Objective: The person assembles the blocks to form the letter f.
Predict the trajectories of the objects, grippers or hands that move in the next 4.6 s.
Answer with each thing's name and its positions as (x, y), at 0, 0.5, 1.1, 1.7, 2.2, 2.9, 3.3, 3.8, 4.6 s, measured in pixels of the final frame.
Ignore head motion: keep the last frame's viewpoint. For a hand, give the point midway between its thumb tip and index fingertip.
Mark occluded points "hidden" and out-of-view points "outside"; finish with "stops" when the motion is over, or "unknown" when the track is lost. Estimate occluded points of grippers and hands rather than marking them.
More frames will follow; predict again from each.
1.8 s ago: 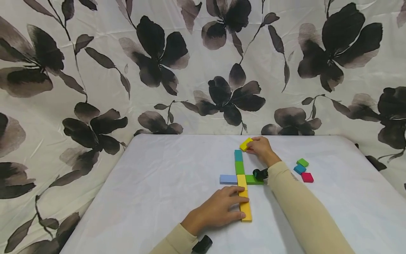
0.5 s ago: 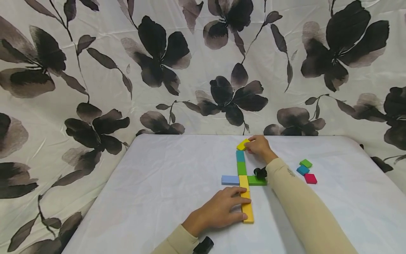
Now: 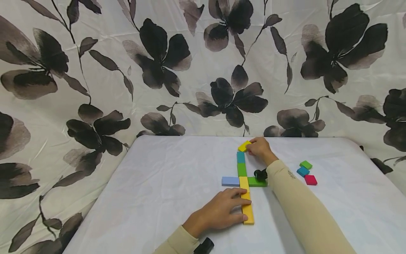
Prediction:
right hand: (242, 144) (242, 145) (244, 145) (243, 146) (244, 148) (255, 148) (259, 150) (264, 154) (293, 162)

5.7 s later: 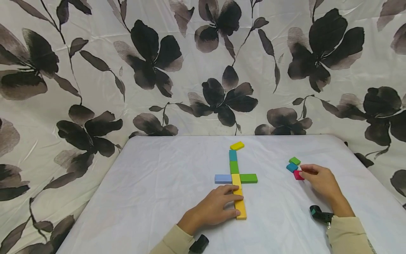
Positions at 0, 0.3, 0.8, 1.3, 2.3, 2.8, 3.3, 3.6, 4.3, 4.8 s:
red square block: (299, 175) (299, 175) (301, 176) (299, 176) (291, 168) (286, 166) (279, 161) (277, 161) (268, 156) (262, 152)
right hand: (293, 169) (292, 172) (292, 174) (290, 172) (282, 163) (277, 161) (271, 156) (269, 154) (261, 150) (256, 148)

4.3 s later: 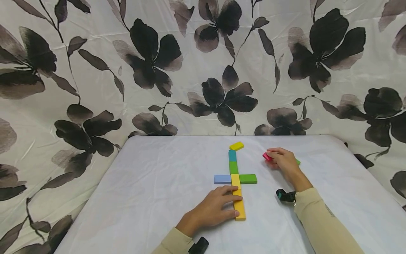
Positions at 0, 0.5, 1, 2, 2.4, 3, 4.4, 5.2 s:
red square block: (268, 157) (262, 153) (257, 148) (250, 145) stops
right hand: (261, 150) (256, 148) (251, 145) (246, 142) (244, 142) (243, 143) (254, 148) (271, 156)

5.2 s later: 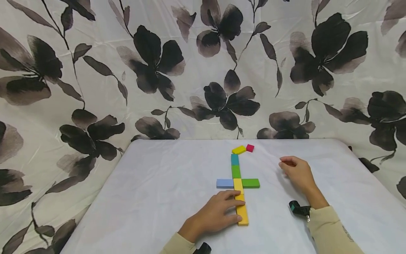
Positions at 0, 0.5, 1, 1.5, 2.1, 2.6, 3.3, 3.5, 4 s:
right hand: (273, 160) (289, 163) (292, 166) (290, 169) (290, 171) (288, 172) (284, 170) (283, 169) (280, 167)

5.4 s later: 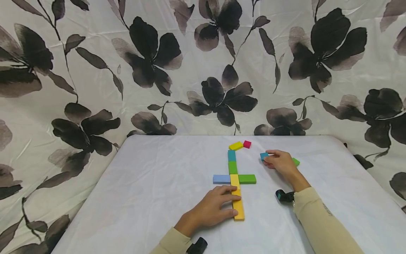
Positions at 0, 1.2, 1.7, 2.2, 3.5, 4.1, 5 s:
teal square block: (265, 157) (258, 151) (257, 150) stops
right hand: (258, 153) (253, 149) (252, 148) (250, 146) (252, 145) (255, 150) (279, 153)

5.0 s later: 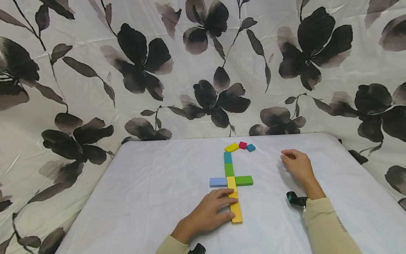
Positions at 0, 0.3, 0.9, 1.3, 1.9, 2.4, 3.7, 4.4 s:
right hand: (274, 153) (279, 154) (284, 155) (285, 156) (285, 159) (284, 161) (284, 156) (276, 154)

